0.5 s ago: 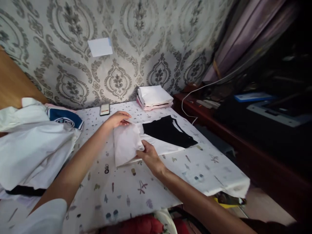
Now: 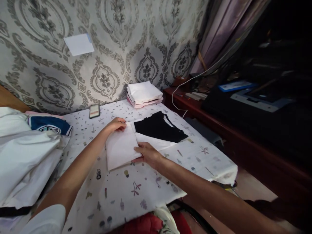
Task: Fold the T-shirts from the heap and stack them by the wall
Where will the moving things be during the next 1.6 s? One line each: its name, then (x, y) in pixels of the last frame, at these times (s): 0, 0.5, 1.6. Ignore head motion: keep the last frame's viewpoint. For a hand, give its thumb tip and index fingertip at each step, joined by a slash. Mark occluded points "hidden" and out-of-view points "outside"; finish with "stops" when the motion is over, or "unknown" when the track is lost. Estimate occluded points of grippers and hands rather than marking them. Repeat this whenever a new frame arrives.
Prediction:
left hand: (128, 126)/(126, 124) (129, 124)/(130, 122) (119, 165)/(126, 162)
right hand: (131, 147)/(130, 146) (140, 148)/(136, 138) (134, 133)/(130, 129)

